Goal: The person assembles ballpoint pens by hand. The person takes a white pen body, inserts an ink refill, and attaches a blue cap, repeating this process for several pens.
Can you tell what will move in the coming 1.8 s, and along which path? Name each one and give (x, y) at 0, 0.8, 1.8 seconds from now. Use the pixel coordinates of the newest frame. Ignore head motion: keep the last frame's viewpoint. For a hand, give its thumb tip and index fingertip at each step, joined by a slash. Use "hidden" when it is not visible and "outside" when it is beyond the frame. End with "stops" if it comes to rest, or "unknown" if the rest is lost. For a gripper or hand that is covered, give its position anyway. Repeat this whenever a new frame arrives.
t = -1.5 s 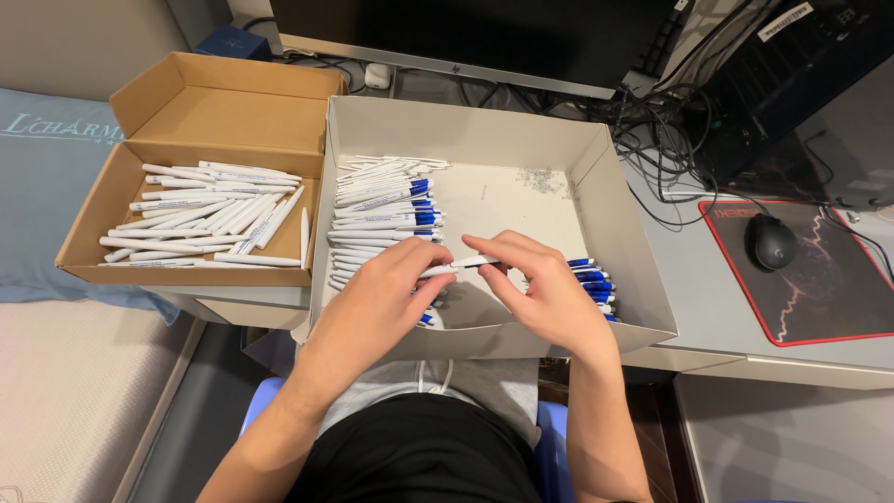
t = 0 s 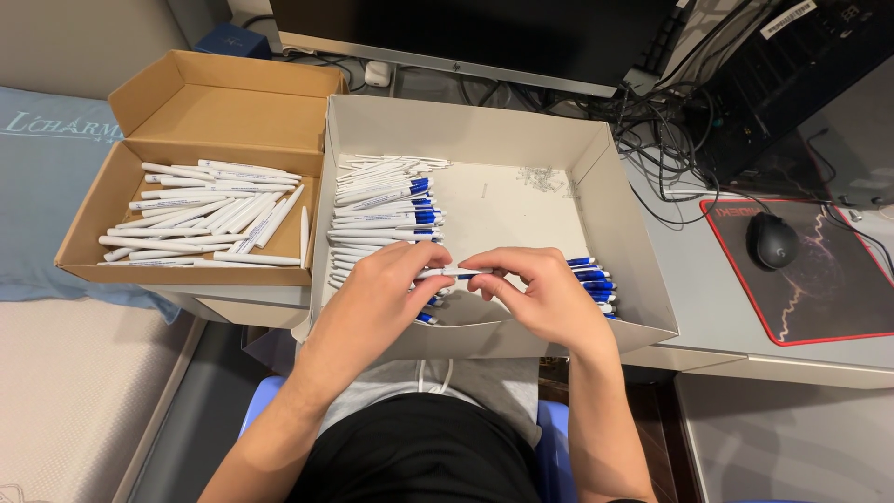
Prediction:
white ballpoint pen with blue cap: (455, 272) (461, 276) (479, 263)
left hand: (438, 281)/(447, 263) (452, 285)/(459, 269) (460, 270)/(480, 242)
right hand: (475, 276)/(458, 270) (471, 280)/(457, 271) (510, 265)/(490, 254)

